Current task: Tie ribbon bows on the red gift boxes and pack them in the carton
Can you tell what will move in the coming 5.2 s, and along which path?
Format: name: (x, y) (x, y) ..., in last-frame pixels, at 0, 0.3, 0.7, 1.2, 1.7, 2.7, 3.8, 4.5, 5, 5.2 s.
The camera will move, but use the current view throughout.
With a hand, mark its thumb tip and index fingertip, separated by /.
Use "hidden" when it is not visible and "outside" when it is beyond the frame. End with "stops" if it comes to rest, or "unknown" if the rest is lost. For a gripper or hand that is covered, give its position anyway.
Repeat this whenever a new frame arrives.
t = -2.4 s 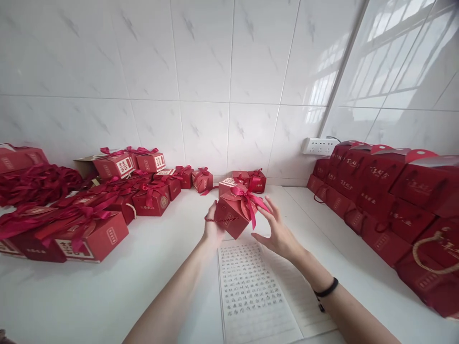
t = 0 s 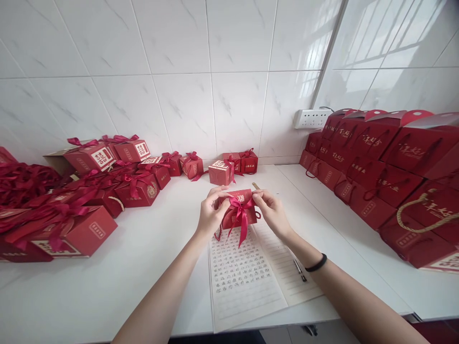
left hand: (230, 199)/(232, 199) (229, 200)/(231, 204) (228, 196)/(221, 211) (230, 196)/(226, 213) (228, 196)/(225, 195) (228, 197)/(224, 205) (226, 196)/(223, 196) (234, 200)/(223, 190) stops
right hand: (254, 193)/(253, 205) (254, 193)/(253, 204) (255, 193)/(253, 204) (255, 192)/(254, 206) (255, 191)/(252, 203) (256, 190)/(253, 199) (256, 190)/(257, 202) (261, 187)/(262, 194) (223, 225)/(226, 235) (223, 225)/(228, 235)

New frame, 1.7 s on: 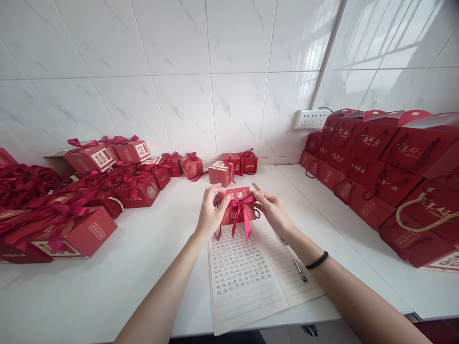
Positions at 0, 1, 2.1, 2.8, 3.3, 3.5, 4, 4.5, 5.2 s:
left hand: (228, 197)/(225, 195) (228, 197)/(224, 205) (225, 196)/(223, 197) (234, 200)/(223, 191) (232, 200)/(219, 192) (233, 199)/(219, 192) (236, 203)/(221, 192) stops
right hand: (255, 191)/(252, 203) (255, 190)/(253, 199) (256, 190)/(257, 202) (260, 187)/(261, 194) (222, 226)/(226, 235) (223, 225)/(228, 236) (217, 235)/(225, 243) (219, 238)/(223, 246) (218, 250)/(229, 257)

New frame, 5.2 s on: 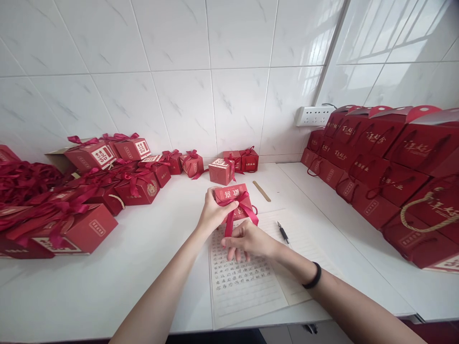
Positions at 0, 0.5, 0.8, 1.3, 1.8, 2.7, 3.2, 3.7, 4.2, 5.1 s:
left hand: (237, 202)/(222, 191) (241, 205)/(227, 192) (235, 200)/(215, 187) (231, 199)/(225, 205) (225, 198)/(224, 206) (224, 197)/(220, 204) (224, 194)/(220, 202) (237, 202)/(217, 186) (238, 204)/(221, 189) (237, 203)/(222, 190)
right hand: (217, 249)/(229, 255) (244, 202)/(249, 199) (245, 197)/(252, 203) (247, 194)/(254, 203) (250, 192)/(257, 202) (254, 188)/(255, 198) (237, 215)/(229, 213) (236, 226)/(229, 227) (234, 227)/(227, 230) (243, 218)/(241, 216)

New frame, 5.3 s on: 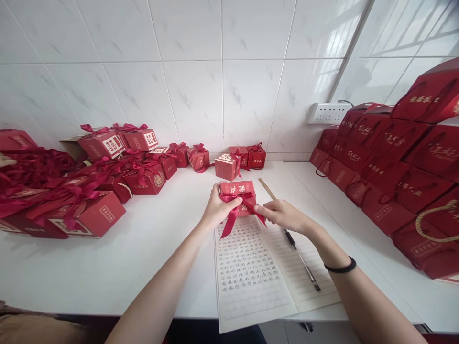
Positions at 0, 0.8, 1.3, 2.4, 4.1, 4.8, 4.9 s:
left hand: (241, 198)/(228, 185) (240, 197)/(228, 185) (243, 198)/(227, 180) (229, 192)/(226, 198) (243, 202)/(232, 181) (247, 205)/(230, 189) (246, 205)/(231, 189)
right hand: (251, 207)/(269, 222) (264, 234)/(278, 238) (252, 195)/(255, 200) (254, 192)/(256, 199) (239, 224)/(230, 225) (238, 229)/(229, 232) (238, 230)/(230, 233)

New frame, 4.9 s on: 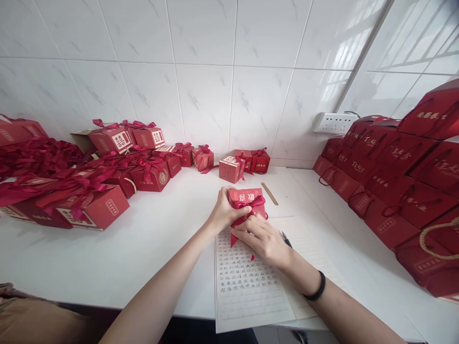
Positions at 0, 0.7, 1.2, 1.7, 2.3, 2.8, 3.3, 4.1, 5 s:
red gift box with ribbon bow: (247, 205) (246, 206) (246, 206) (245, 202) (245, 201) (244, 202) (243, 201) (248, 196) (252, 195)
left hand: (250, 208)/(234, 191) (249, 207)/(234, 191) (249, 208)/(236, 191) (242, 197)/(229, 187) (233, 194)/(232, 197) (231, 194)/(231, 197) (231, 193)/(230, 195) (246, 205)/(254, 204) (252, 213)/(261, 216)
right hand: (241, 232)/(232, 234) (231, 241)/(227, 243) (254, 202)/(257, 204) (255, 195)/(255, 202) (256, 195)/(258, 203) (260, 194)/(260, 203) (262, 193)/(260, 194) (246, 216)/(268, 179) (248, 219)/(278, 178)

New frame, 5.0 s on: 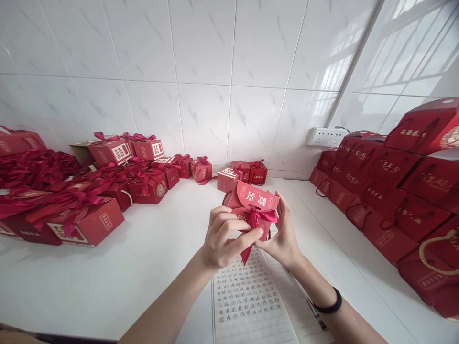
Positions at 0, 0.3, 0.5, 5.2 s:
left hand: (251, 228)/(261, 231) (252, 228)/(262, 231) (262, 239)/(253, 215) unknown

